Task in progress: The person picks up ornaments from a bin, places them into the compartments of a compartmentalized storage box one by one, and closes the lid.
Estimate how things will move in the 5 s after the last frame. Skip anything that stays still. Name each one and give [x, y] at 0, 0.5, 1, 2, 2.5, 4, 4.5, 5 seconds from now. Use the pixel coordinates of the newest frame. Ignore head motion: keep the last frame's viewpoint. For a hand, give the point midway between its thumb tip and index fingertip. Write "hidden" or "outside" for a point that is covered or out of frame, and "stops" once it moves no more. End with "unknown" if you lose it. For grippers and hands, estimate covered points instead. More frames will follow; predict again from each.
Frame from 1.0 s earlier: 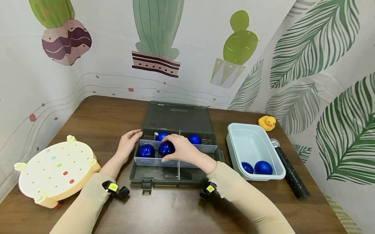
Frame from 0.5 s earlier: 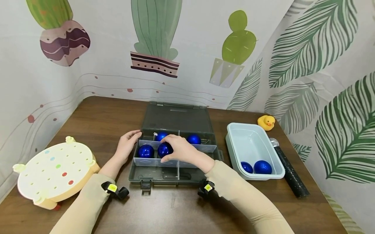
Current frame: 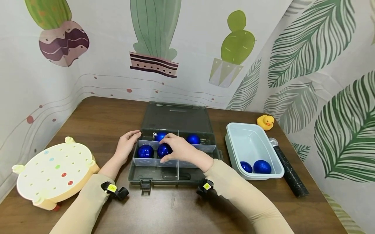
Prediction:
shiny blue ball ornament: [246, 168] [246, 168] [246, 168] [246, 168] [246, 168] [247, 168] [247, 159] [243, 137]
right hand: [160, 153] [161, 153] [174, 135] [235, 139] [239, 156] [244, 166] [243, 161] [239, 138]

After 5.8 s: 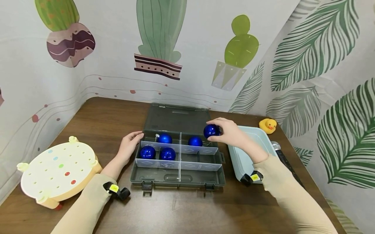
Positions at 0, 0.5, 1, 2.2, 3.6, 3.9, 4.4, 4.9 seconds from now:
shiny blue ball ornament: [212, 132] [196, 142] [191, 150] [191, 153] [190, 153] [189, 155] stops
right hand: [208, 131] [193, 141] [188, 152] [188, 157] [187, 156] [188, 155] [193, 151] [219, 142]

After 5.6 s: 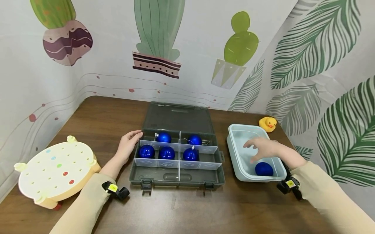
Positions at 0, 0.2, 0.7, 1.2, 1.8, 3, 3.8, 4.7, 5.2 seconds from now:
matte blue ball ornament: [264, 170] [264, 170] [264, 170] [264, 170] [260, 158] [214, 147] [212, 154] stops
right hand: [248, 155] [251, 161] [258, 170] [262, 172] [256, 160] [212, 149] [210, 158] stops

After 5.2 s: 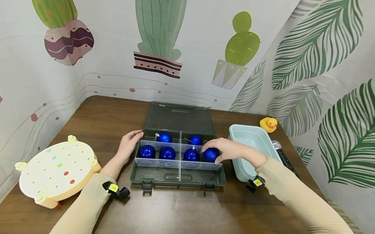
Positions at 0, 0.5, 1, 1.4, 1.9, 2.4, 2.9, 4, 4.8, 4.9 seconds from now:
right hand: [209, 158] [209, 158] [209, 154] [212, 141] [214, 120] [210, 112] [210, 117] [211, 120] [213, 111] [214, 109]

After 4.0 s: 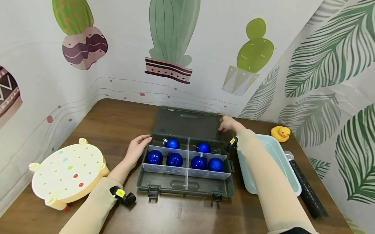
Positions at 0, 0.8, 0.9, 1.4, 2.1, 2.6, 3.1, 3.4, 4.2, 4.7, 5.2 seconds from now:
gray compartment box with hinged lid: [187, 151] [188, 147] [188, 146] [189, 141] [190, 143] [189, 150] [189, 159] [189, 161] stops
left hand: [151, 136] [151, 136] [151, 136] [151, 136] [151, 135] [148, 128] [145, 129] [146, 129] [150, 134] stops
right hand: [220, 126] [222, 117] [223, 115] [229, 113] [237, 117] [239, 127] [238, 138] [239, 145] [233, 160] stops

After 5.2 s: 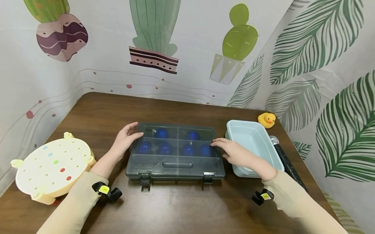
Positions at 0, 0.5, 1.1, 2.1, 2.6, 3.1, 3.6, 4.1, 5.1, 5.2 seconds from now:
left hand: [139, 127] [145, 125] [148, 157] [146, 162] [146, 162] [146, 162] [146, 163] [146, 163] [147, 160] [149, 156]
right hand: [219, 150] [186, 138] [155, 161] [150, 168] [147, 177] [146, 176] [146, 173] [146, 173] stops

